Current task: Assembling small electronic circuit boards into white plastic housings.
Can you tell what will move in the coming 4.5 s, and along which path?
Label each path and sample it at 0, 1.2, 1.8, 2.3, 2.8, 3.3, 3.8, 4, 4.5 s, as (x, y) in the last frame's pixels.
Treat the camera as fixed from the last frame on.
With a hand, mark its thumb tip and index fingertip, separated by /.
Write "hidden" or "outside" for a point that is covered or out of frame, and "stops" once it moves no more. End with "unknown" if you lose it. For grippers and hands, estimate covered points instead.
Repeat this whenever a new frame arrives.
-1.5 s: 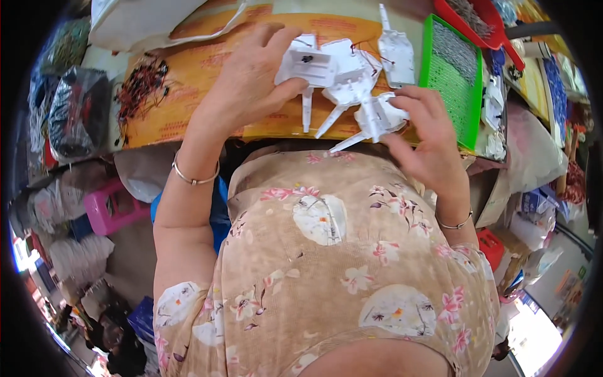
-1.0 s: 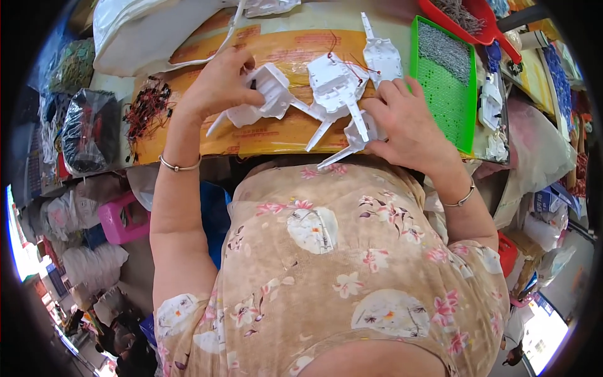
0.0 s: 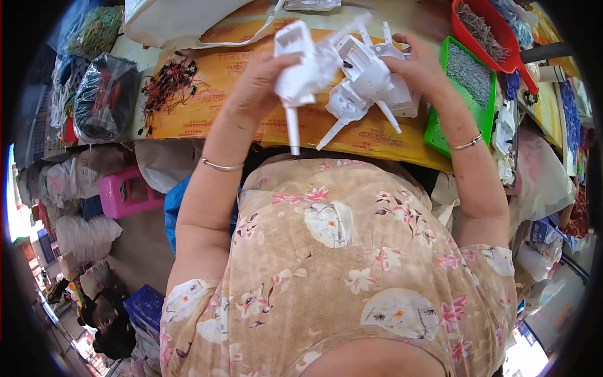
bunch of white plastic housings: (303, 64) (277, 56) (225, 92) (226, 94) (180, 160) (212, 209) hidden hidden hidden
large white woven sack: (184, 19) (184, 19) (184, 19) (184, 19) (184, 19) (184, 19) (184, 19) (184, 19) outside
left hand: (298, 62)/(309, 60) (242, 66)/(249, 34) (190, 109)/(199, 73) (186, 108)/(210, 77) (139, 178)/(135, 137) (219, 214)/(199, 205) (187, 163)/(176, 150) (228, 71)/(218, 54) (268, 3)/(260, 6)
right hand: (385, 57)/(391, 44) (288, 16)/(287, 25) (240, 61)/(240, 66) (231, 51)/(236, 54) (176, 61)/(182, 75) (234, 75)/(232, 86) (315, 120)/(307, 115) (341, 107)/(335, 101) (345, 110)/(343, 109)

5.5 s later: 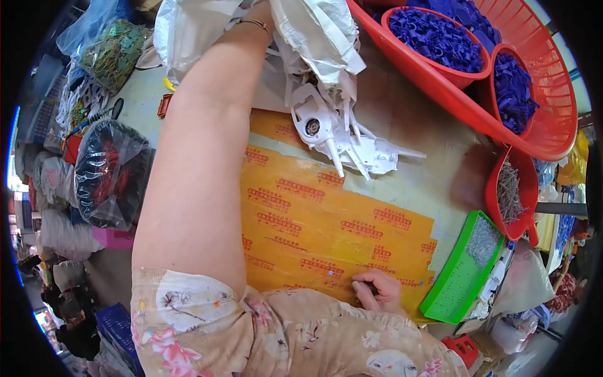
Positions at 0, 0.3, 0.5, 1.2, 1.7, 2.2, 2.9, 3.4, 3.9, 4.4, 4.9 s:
large white woven sack: (254, 33) (256, 53) (246, 79) (224, 290) stops
white housing back with red wires: hidden hidden hidden (405, 226) (393, 251) (396, 250) (393, 264) (379, 306) (367, 307) (361, 305) (370, 330)
white housing front frame with speaker: hidden hidden hidden hidden hidden hidden (347, 289) (344, 298) (340, 301) (337, 291) (331, 307)
small green circuit board: hidden hidden hidden (379, 351) (379, 351) (379, 351) (352, 316) (349, 327) (353, 325) (352, 312) (343, 335)
left hand: (294, 10)/outside (300, 42)/(295, 21) (324, 70)/(322, 46) (347, 179)/(335, 127) (303, 252)/(331, 246) (332, 227)/(328, 219) (345, 276)/(349, 271) (342, 279)/(344, 277) (353, 286)/(360, 274) (352, 277)/(356, 270) (341, 305)/(350, 299)
right hand: (355, 285)/(355, 281) (354, 282)/(354, 280) (352, 278)/(351, 275) (414, 276)/(431, 270) (397, 253)/(414, 239) (410, 250)/(414, 239) (416, 277)/(414, 269) (389, 293)/(394, 286) (363, 282)/(360, 278) (364, 282)/(365, 280) (357, 303)/(356, 303)

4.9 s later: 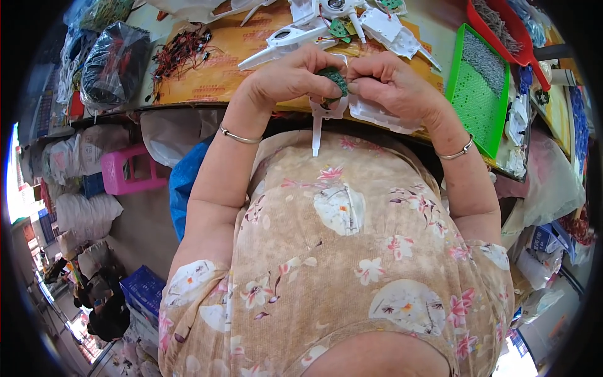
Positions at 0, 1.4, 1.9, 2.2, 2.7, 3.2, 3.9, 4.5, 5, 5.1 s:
white housing back with red wires: (379, 113) (383, 99) (379, 107) (417, 86) stops
white housing front frame with speaker: (327, 104) (323, 104) (143, 124) (162, 136) hidden hidden hidden hidden hidden hidden
small green circuit board: (333, 80) (335, 69) (108, 139) hidden hidden hidden hidden hidden hidden hidden
white housing back with red wires: hidden hidden hidden hidden (312, 41) (340, 84) (352, 89) (350, 93) (350, 93) (325, 72)
white housing front frame with speaker: (290, 37) (290, 37) (290, 37) (290, 37) (301, 40) (297, 33) (314, 27) (308, 45) (292, 70) (288, 75)
small green circuit board: (339, 29) (339, 29) (339, 29) (339, 29) (339, 29) (354, 33) (361, 66) (341, 58) (280, 52) (282, 56)
left hand: (337, 95)/(347, 92) (337, 76)/(340, 69) (105, 122)/(108, 106) (146, 125)/(147, 118) (306, 53)/(299, 39) (284, 48)/(297, 35) (306, 36)/(307, 24) (329, 77)/(314, 31) (272, 50)/(275, 48) (268, 52)/(270, 44)
right hand: (356, 91)/(355, 94) (365, 65)/(365, 64) (380, 75)/(382, 73) (379, 79)/(379, 72) (367, 60)/(368, 49) (371, 60)/(369, 40) (351, 52)/(340, 44) (357, 28)/(332, 27) (319, 58)/(313, 50) (303, 73)/(302, 61)

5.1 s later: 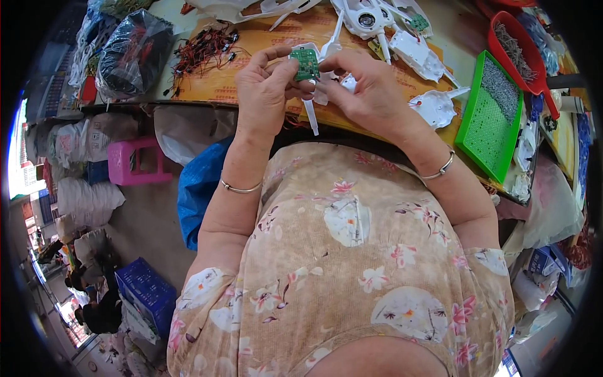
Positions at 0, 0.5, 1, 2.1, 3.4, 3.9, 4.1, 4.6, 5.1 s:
white housing back with red wires: (349, 85) (365, 100) (380, 115) (354, 81) (289, 65) (275, 74) stops
white housing front frame with speaker: (309, 83) (305, 65) (306, 96) hidden hidden hidden hidden hidden hidden
small green circuit board: (304, 64) (317, 68) (323, 71) hidden hidden hidden hidden hidden hidden
white housing back with red wires: hidden hidden hidden hidden (382, 74) (429, 92) (405, 103) (387, 120) (391, 140)
white housing front frame with speaker: (366, 19) (366, 19) (366, 19) (366, 19) (365, 16) (359, 19) (350, 21) (356, 32) (376, 50)
small green circuit board: hidden hidden hidden hidden (373, 36) (366, 52) (348, 57) stops
left hand: (291, 59)/(293, 51) (318, 68)/(322, 59) (331, 64)/(336, 58) (178, 122)/(170, 117) (300, 69)/(292, 58) (368, 66)/(367, 45) (356, 67)/(353, 46) (351, 66)/(350, 56) (343, 67)/(336, 60)
right hand: (324, 83)/(324, 71) (337, 81)/(335, 78) (339, 85)/(334, 87) (377, 62)/(376, 68) (403, 47)/(395, 41) (403, 55)/(393, 59) (395, 70)/(384, 64) (363, 85)/(359, 74) (357, 80)/(360, 75)

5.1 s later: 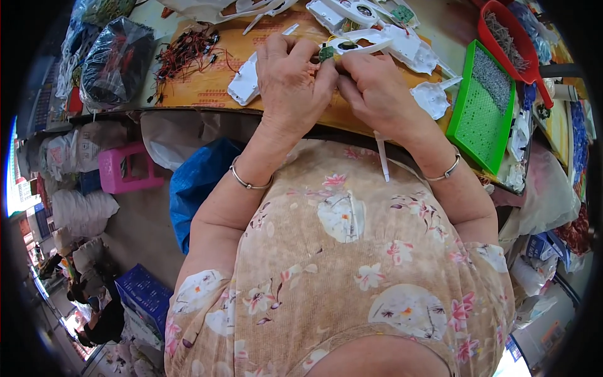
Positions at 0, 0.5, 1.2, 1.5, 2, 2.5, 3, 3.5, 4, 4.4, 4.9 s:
white housing back with red wires: (430, 99) (430, 99) (430, 99) (430, 99) (430, 99) (430, 99) (430, 99) (430, 99) (430, 99) (430, 99) (417, 106)
white housing back with red wires: (247, 80) (247, 80) (247, 80) (247, 80) (247, 80) (247, 80) (247, 80) (247, 80) (247, 80) (247, 80) (276, 64)
white housing back with red wires: (379, 135) (383, 137) (374, 125) (374, 135) (369, 129) (360, 127) (375, 101) (378, 102) (371, 100) stops
white housing front frame with speaker: (360, 42) (360, 38) (355, 42) (353, 46) (355, 55) (353, 54) (338, 73) (247, 78) (162, 122) hidden hidden
small green circuit board: (326, 54) (323, 52) (324, 66) (326, 73) (322, 68) (317, 58) (302, 61) (189, 75) (136, 119) hidden hidden
left hand: (326, 62)/(318, 56) (328, 59)/(321, 59) (329, 71)/(328, 68) (330, 79)/(332, 76) (331, 73)/(328, 68) (326, 65)/(319, 70) (303, 57)/(304, 56) (180, 72)/(190, 68) (139, 115)/(141, 118) (177, 128)/(171, 130) (259, 81)/(239, 62)
right hand: (341, 75)/(343, 70) (339, 71)/(344, 70) (339, 89)/(344, 95) (339, 97)/(345, 105) (340, 92)/(335, 95) (334, 86)/(331, 83) (354, 59)/(360, 69) (368, 59)/(372, 60) (395, 51)/(394, 40) (424, 61)/(422, 51) (421, 109)/(429, 92)

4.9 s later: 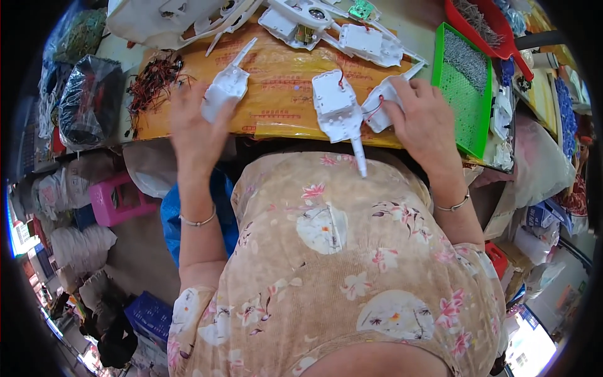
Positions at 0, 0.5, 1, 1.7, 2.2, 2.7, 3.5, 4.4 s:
white housing back with red wires: (382, 105) (314, 87) hidden hidden hidden hidden hidden hidden
white housing back with red wires: (225, 91) (286, 80) (179, 161) (220, 210) hidden hidden hidden hidden
white housing back with red wires: (336, 106) (325, 125) hidden hidden hidden hidden hidden hidden
white housing back with red wires: (370, 44) (370, 44) (370, 44) (370, 44) (363, 62) (311, 110) (267, 101) (273, 83)
white housing front frame with speaker: (358, 9) (358, 9) (358, 9) (358, 9) (358, 9) (353, 52) (343, 79) (342, 92)
small green circuit board: (362, 9) (362, 9) (362, 9) (362, 9) (362, 9) (352, 67) (339, 80) (324, 94)
left hand: (223, 103)/(200, 87) (332, 152)/(299, 77) (204, 161)/(196, 113) (220, 220)/(205, 198) (272, 155)/(268, 124) (308, 91)/(301, 71) (273, 79)/(282, 66) (327, 125)/(319, 127)
right hand: (391, 105)/(398, 85) (339, 119)/(329, 103) (323, 94)/(305, 76) (342, 98)/(334, 93) (377, 90)/(383, 66) (347, 127)/(346, 103) (349, 81)/(349, 78) (335, 90)/(334, 96)

